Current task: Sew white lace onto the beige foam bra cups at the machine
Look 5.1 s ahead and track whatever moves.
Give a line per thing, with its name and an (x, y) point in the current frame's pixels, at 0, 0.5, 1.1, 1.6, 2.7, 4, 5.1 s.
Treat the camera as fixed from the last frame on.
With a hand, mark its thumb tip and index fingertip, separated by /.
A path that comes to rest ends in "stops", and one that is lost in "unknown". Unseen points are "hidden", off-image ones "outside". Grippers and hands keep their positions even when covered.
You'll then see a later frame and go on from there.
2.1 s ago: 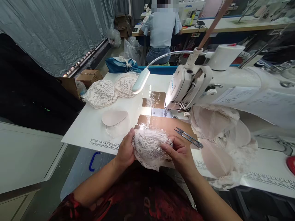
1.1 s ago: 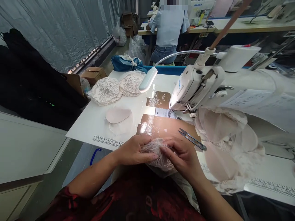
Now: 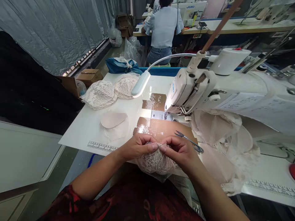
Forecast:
white lace and beige foam bra cup: (156, 161) (132, 112) (153, 118) (152, 117) (155, 139) (161, 140) (155, 128)
left hand: (160, 146)/(157, 151) (137, 108)/(135, 115) (168, 131)/(165, 133) (164, 122)/(167, 120) (157, 133)/(165, 130) (163, 137)/(168, 131) (157, 123)/(163, 120)
right hand: (158, 146)/(160, 149) (181, 134)/(177, 132) (171, 130)/(166, 131) (173, 127)/(165, 122) (172, 129)/(164, 126) (175, 132)/(166, 128) (175, 130)/(169, 130)

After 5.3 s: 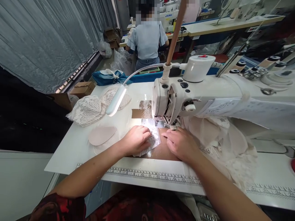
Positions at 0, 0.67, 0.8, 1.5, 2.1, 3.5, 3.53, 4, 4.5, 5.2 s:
white lace and beige foam bra cup: (145, 138) (144, 138) (144, 139) (143, 138) (144, 137) (140, 122) (140, 122) (140, 121) (145, 144) (144, 142)
left hand: (150, 140)/(151, 138) (147, 143)/(154, 142) (149, 145)/(156, 143) (150, 146)/(158, 142) (152, 144)/(158, 137) (148, 130)/(156, 129) (148, 130)/(156, 128) (147, 128)/(154, 124) (152, 134)/(152, 129) (148, 136)/(154, 132)
right hand: (171, 138)/(163, 138) (165, 146)/(159, 148) (166, 147)/(160, 148) (168, 143)/(160, 144) (165, 144)/(160, 146) (164, 135)/(157, 131) (164, 134)/(157, 131) (163, 135)/(156, 130) (161, 137)/(156, 137) (158, 140)/(155, 140)

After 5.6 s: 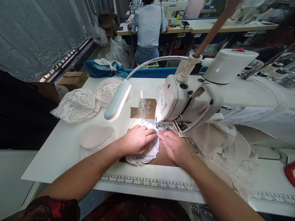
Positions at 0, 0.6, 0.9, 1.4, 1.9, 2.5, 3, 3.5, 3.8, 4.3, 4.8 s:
white lace and beige foam bra cup: (144, 144) (144, 139) (144, 137) (144, 133) (143, 127) (142, 125) (142, 125) (142, 124) (143, 124) (142, 122) (142, 121)
left hand: (150, 143)/(157, 136) (150, 139)/(156, 134) (150, 141)/(157, 135) (152, 139)/(157, 132) (153, 135)/(157, 130) (153, 141)/(157, 135) (153, 139)/(157, 134) (153, 139)/(157, 132) (153, 140)/(155, 136) (152, 138)/(155, 134) (152, 141)/(155, 135)

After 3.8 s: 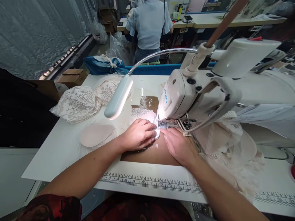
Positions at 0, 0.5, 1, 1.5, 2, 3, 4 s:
white lace and beige foam bra cup: (144, 122) (144, 121) (144, 120) (143, 116) (137, 110) (131, 110) (131, 110)
white lace and beige foam bra cup: (98, 136) (98, 136) (98, 136) (98, 136) (98, 136) (132, 175) (151, 148)
left hand: (155, 139)/(157, 134) (154, 137)/(157, 133) (153, 140)/(157, 134) (153, 134)/(155, 129) (149, 126)/(150, 120) (126, 162)/(126, 151) (156, 143)/(158, 130)

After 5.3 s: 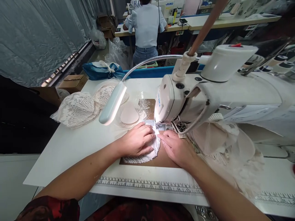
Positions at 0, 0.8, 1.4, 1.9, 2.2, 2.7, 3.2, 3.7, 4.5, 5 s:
white lace and beige foam bra cup: (143, 145) (143, 138) (144, 135) (143, 131) (142, 129) (141, 126) (141, 128) stops
left hand: (153, 148)/(156, 137) (152, 143)/(159, 137) (152, 139)/(158, 133) (150, 137)/(157, 130) (150, 133)/(155, 127) (152, 144)/(156, 135) (153, 140)/(157, 134) (153, 142)/(156, 129) (152, 141)/(148, 140) (150, 140)/(147, 141)
right hand: (167, 141)/(157, 136) (164, 139)/(156, 133) (164, 137)/(156, 132) (164, 138)/(156, 134) (164, 137)/(154, 132) (166, 139)/(155, 133) (167, 139)/(157, 135) (169, 140)/(159, 136) (167, 144)/(158, 143) (166, 143)/(158, 141)

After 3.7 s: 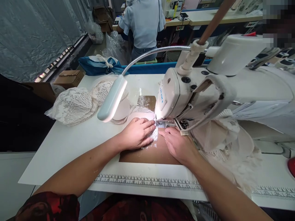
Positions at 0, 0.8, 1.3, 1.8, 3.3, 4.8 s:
left hand: (153, 139)/(156, 126) (152, 138)/(148, 137) (150, 137)/(147, 138) (150, 140)/(154, 138) (148, 139)/(156, 130) (148, 132)/(152, 123)
right hand: (169, 137)/(159, 133) (167, 141)/(158, 140) (166, 141)/(158, 138) (166, 146)/(156, 144) (164, 144)/(157, 142) (167, 137)/(158, 131)

